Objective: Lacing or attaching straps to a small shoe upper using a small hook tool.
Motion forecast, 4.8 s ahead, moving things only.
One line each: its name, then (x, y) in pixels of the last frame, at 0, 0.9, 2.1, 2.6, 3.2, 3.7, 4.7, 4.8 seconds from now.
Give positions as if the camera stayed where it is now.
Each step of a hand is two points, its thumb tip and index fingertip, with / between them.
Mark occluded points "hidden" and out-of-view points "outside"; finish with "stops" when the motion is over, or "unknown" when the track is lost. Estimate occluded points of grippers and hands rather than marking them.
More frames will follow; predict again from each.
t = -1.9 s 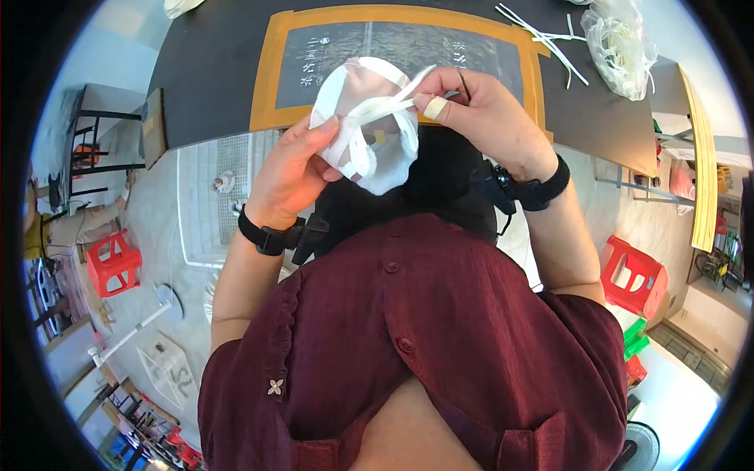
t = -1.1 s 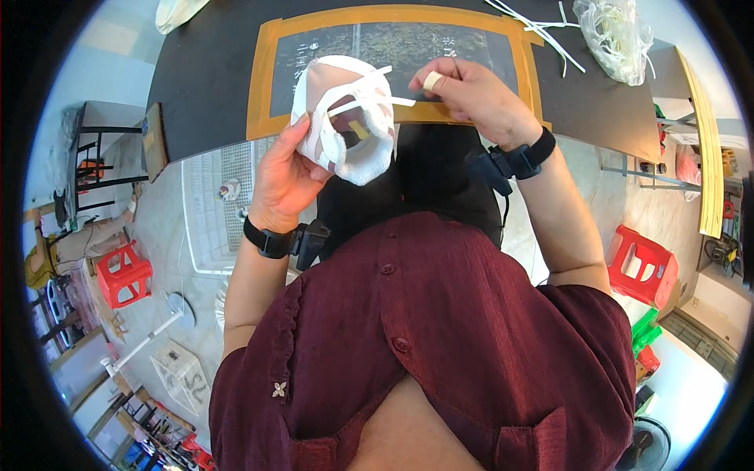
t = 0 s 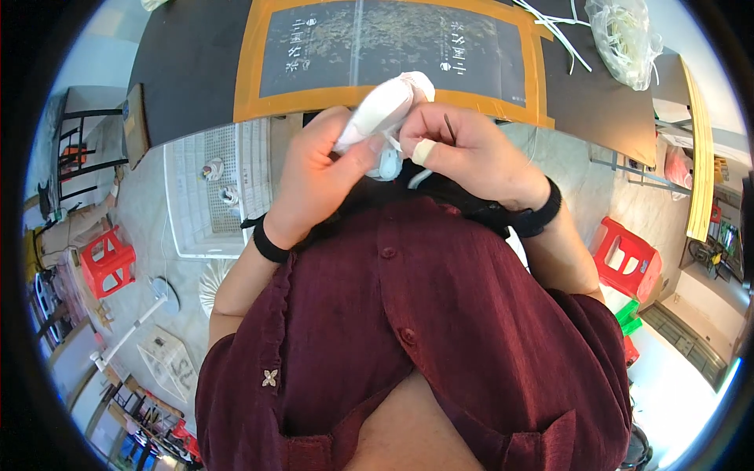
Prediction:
small white and pink shoe upper with laces: (384, 118) (353, 95) (372, 99) (371, 108) (330, 87) (326, 101) (322, 109) (322, 109)
green-handled hook tool: (450, 128) (489, 85) hidden (438, 142) (490, 123) (489, 98) (460, 94) (459, 94)
left hand: (372, 140)/(371, 131) (312, 120)/(316, 84) (359, 150)/(360, 127) (369, 142)/(362, 125) (306, 128)/(303, 92) (298, 144)/(294, 116) (298, 152)/(287, 112) (299, 152)/(288, 109)
right hand: (415, 156)/(410, 158) (437, 89)/(432, 92) (393, 146)/(387, 132) (395, 153)/(398, 149) (433, 123)/(433, 115) (427, 108)/(430, 105) (406, 105)/(399, 100) (405, 102)/(399, 98)

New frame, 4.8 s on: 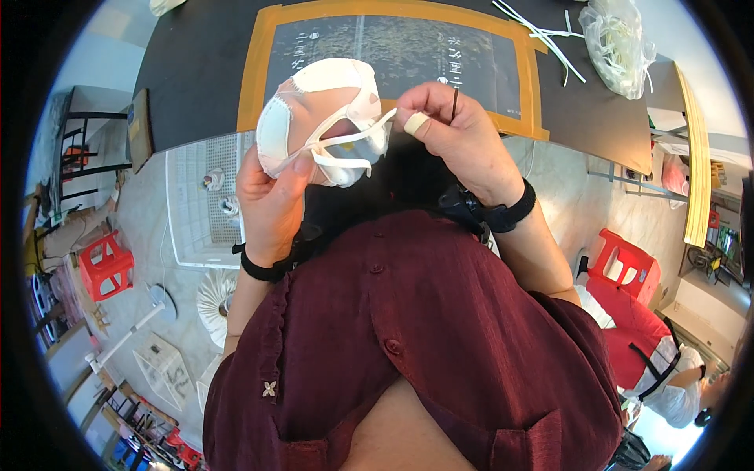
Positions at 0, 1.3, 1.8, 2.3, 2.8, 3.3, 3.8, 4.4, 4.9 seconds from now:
small white and pink shoe upper with laces: (323, 120) (320, 86) (324, 111) (324, 32) (381, 76) (379, 68) (356, 70) (365, 80) (365, 84)
green-handled hook tool: (455, 106) (448, 110) (453, 57) (451, 66) (448, 76) (523, 60) (399, 89) (457, 85) (443, 94)
left hand: (300, 161)/(290, 120) (292, 53)/(307, 49) (311, 81)/(326, 74) (373, 100)/(326, 27) (350, 70)/(372, 47) (380, 88)/(384, 59) (327, 80)/(333, 58) (359, 90)/(360, 61) (370, 104)/(361, 72)
right hand: (403, 114)/(397, 110) (407, 136)/(392, 138) (413, 62)/(404, 59) (396, 14)/(374, 3) (433, 76)/(426, 57) (473, 50)/(453, 49) (377, 91)/(376, 88) (403, 90)/(401, 85) (389, 102)/(392, 99)

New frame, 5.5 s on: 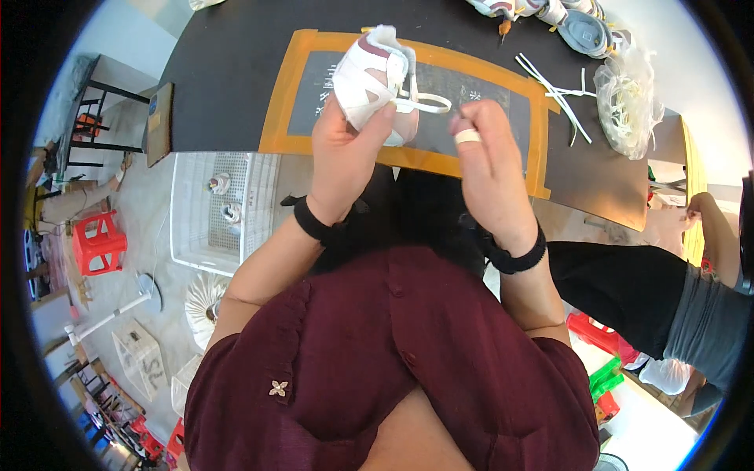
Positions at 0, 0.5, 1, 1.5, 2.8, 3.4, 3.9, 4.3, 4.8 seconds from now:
small white and pink shoe upper with laces: (377, 85) (377, 97) (369, 92) (371, 91) (380, 88) (380, 86) (387, 87) (408, 115) (404, 136)
green-handled hook tool: (461, 115) (409, 124) (399, 123) (399, 120) (395, 95) (408, 81) (423, 65) (440, 49) (421, 133)
left hand: (388, 112)/(377, 80) (386, 120)/(377, 90) (382, 123)/(375, 93) (383, 117)/(376, 90) (381, 120)/(382, 112) (383, 121)/(384, 111) (379, 108)/(382, 100) (390, 122)/(402, 104) (379, 165)/(394, 152)
right hand: (456, 132)/(457, 123) (416, 133)/(410, 124) (410, 136)/(405, 125) (409, 132)/(404, 123) (401, 120)/(402, 117) (397, 117)/(397, 111) (409, 123)/(415, 114) (417, 62)/(407, 48) (425, 138)/(422, 132)

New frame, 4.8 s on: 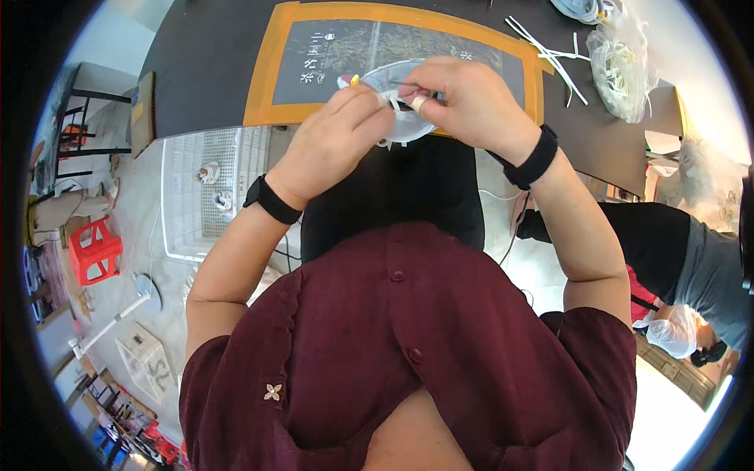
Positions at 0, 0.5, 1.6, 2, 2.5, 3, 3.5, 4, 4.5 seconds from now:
small white and pink shoe upper with laces: (395, 100) (390, 102) (390, 111) (395, 119) (398, 120) (394, 120) (394, 121) (386, 117) (370, 101)
green-handled hook tool: (412, 97) (388, 101) (447, 94) (434, 102) (438, 105) (437, 103) (436, 103) (436, 98) (449, 110)
left hand: (370, 132)/(385, 117) (375, 125)/(385, 115) (366, 98)/(378, 81) (380, 111)/(386, 91) (387, 110)/(389, 95) (382, 108)/(384, 91) (383, 114)/(389, 95) (366, 98)/(374, 86) (353, 82)/(359, 71)
right hand: (417, 101)/(413, 96) (406, 115)/(404, 104) (425, 96)/(420, 85) (414, 115)/(404, 101) (418, 122)/(405, 108) (409, 122)/(398, 108) (413, 115)/(403, 98) (407, 114)/(400, 108) (411, 108)/(420, 97)

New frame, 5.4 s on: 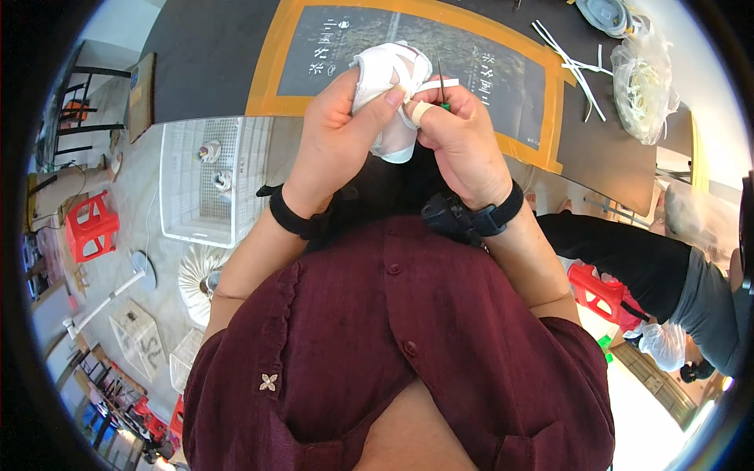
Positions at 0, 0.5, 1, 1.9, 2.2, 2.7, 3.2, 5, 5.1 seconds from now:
small white and pink shoe upper with laces: (391, 98) (394, 82) (387, 92) (372, 113) (360, 99) (381, 58) (379, 60) (384, 78) (385, 77)
green-handled hook tool: (443, 92) (449, 92) (448, 92) (422, 89) (446, 111) (453, 80) (448, 87) (438, 97) (441, 96)
left hand: (396, 96)/(399, 79) (403, 95)/(399, 69) (386, 86)/(388, 68) (362, 81)/(379, 72) (348, 48)/(377, 54) (362, 105)/(364, 93) (360, 100)/(365, 92) (395, 113)/(387, 81) (394, 111)/(385, 79)
right hand: (410, 107)/(409, 101) (412, 104)/(415, 104) (420, 99)/(418, 98) (421, 113)/(408, 121) (415, 115)/(409, 109) (417, 83)/(417, 78) (411, 94)/(413, 90) (435, 100)/(445, 96) (441, 101)/(452, 97)

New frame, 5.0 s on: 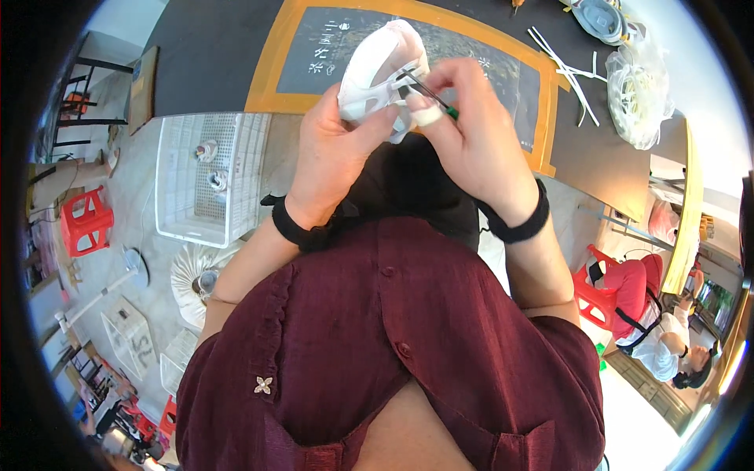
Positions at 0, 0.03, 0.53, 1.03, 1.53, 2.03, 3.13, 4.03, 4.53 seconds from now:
small white and pink shoe upper with laces: (383, 78) (383, 78) (385, 79) (390, 78) (393, 79) (397, 70) (390, 80) (441, 129) (426, 127)
green-handled hook tool: (435, 98) (437, 96) (413, 113) (418, 85) (391, 79) (419, 75) hidden (434, 95) (444, 120)
left hand: (393, 112)/(385, 82) (391, 111)/(384, 80) (394, 111)/(384, 82) (392, 107)/(385, 83) (382, 96)/(384, 94) (385, 97)/(387, 92) (377, 98)/(380, 90) (405, 152)/(428, 140) (400, 154)/(422, 144)
right hand: (431, 101)/(441, 97) (438, 101)/(449, 97) (434, 133)/(429, 121) (431, 124)/(421, 113) (405, 107)/(400, 94) (402, 106)/(399, 94) (403, 101)/(397, 91) (428, 101)/(409, 89) (446, 133)/(443, 126)

